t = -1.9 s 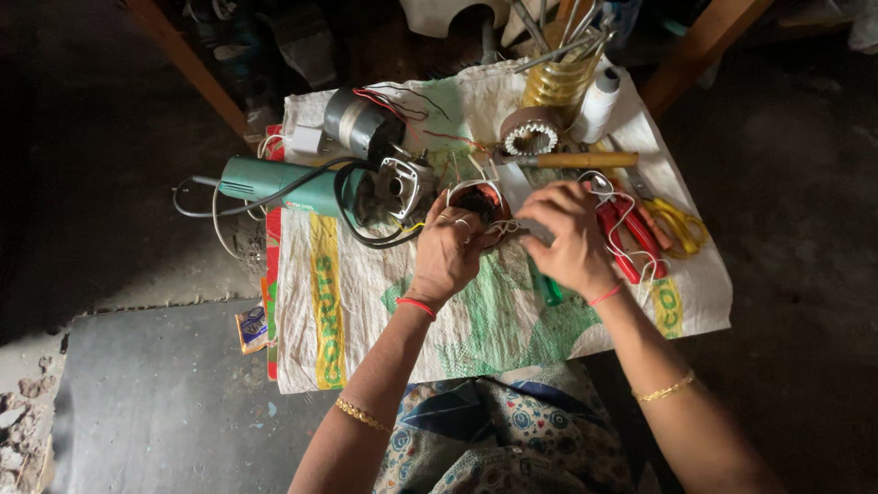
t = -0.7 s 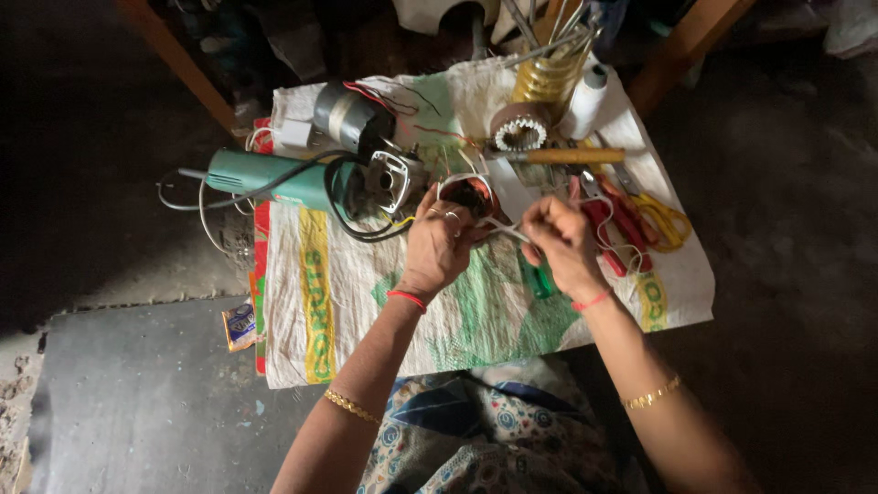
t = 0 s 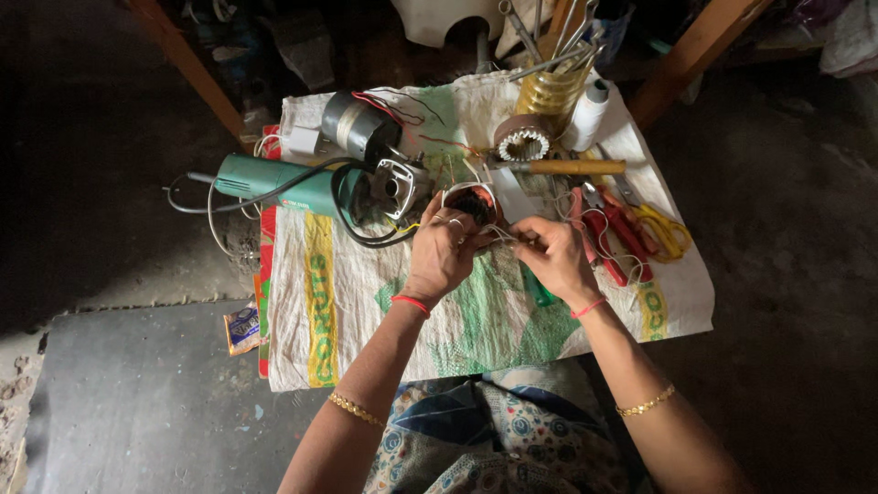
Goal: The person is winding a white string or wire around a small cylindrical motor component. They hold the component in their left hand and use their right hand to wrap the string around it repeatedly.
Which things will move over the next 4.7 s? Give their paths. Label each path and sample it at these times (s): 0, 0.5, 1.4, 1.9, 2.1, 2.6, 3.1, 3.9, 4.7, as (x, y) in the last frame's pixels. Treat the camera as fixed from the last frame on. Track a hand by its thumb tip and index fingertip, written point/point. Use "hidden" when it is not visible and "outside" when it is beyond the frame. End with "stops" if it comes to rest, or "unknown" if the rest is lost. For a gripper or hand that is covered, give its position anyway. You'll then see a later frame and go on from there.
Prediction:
white string: (505, 236) (505, 236) (515, 242) (513, 263) (520, 261) (531, 251) (517, 248) (501, 237) (504, 236)
right hand: (512, 247)/(511, 231) (507, 246)/(511, 233) (531, 245)/(532, 258) (532, 296)/(520, 281) (523, 276)/(512, 254) (549, 264)/(541, 241) (553, 240)/(522, 218) (504, 251)/(505, 249) (524, 231)/(502, 236)

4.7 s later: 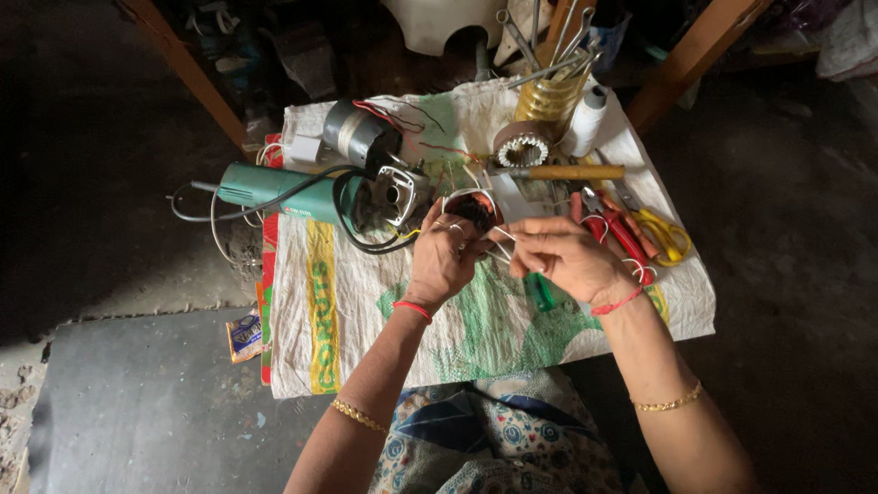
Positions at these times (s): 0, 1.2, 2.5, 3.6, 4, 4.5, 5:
white string: (505, 240) (538, 200) (589, 188) (499, 242) (520, 255) (549, 266) (618, 250)
right hand: (524, 234)/(502, 240) (672, 218)/(554, 191) (839, 261)/(698, 135) (511, 252)/(516, 251) (541, 271)/(554, 276) (605, 289)/(618, 290) (752, 236)/(749, 249)

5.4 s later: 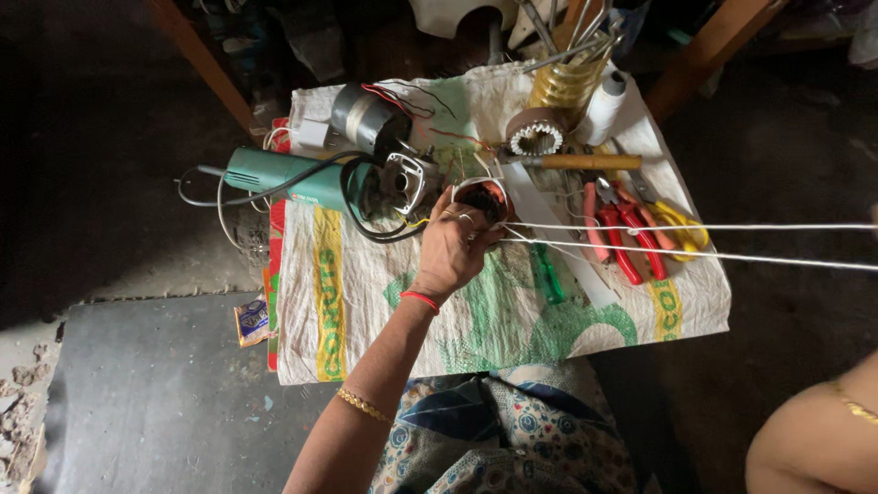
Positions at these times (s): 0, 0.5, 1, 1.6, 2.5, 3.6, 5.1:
white string: (672, 231) (616, 189) (519, 230) (521, 236) (530, 234) (570, 201) (589, 222)
right hand: (772, 167)/(785, 187) (714, 148)/(741, 151) (539, 241)/(536, 227) (536, 247)/(544, 244) (553, 239)/(549, 229) (644, 178)/(643, 182) (679, 219)/(671, 213)

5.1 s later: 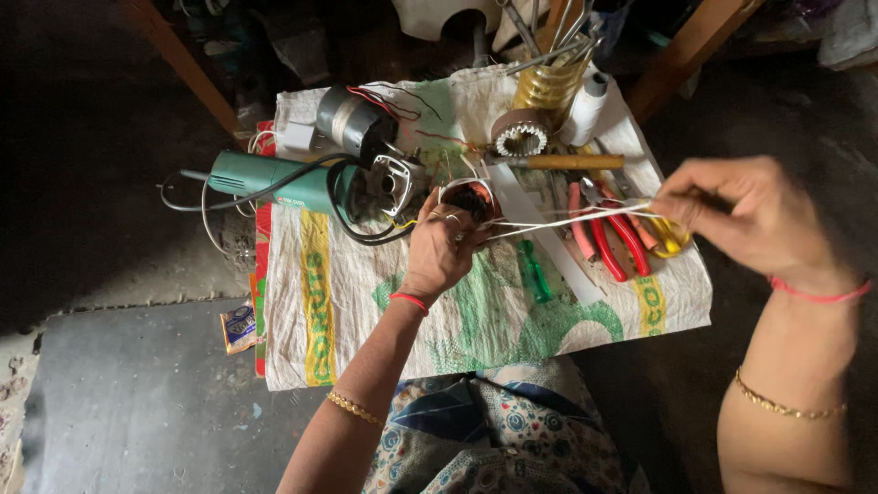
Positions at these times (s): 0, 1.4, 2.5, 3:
white string: (576, 218) (542, 291) (555, 230) (527, 239)
right hand: (663, 213)/(655, 208) (580, 292)/(581, 287) (626, 205)/(616, 204) (557, 213)/(559, 217)

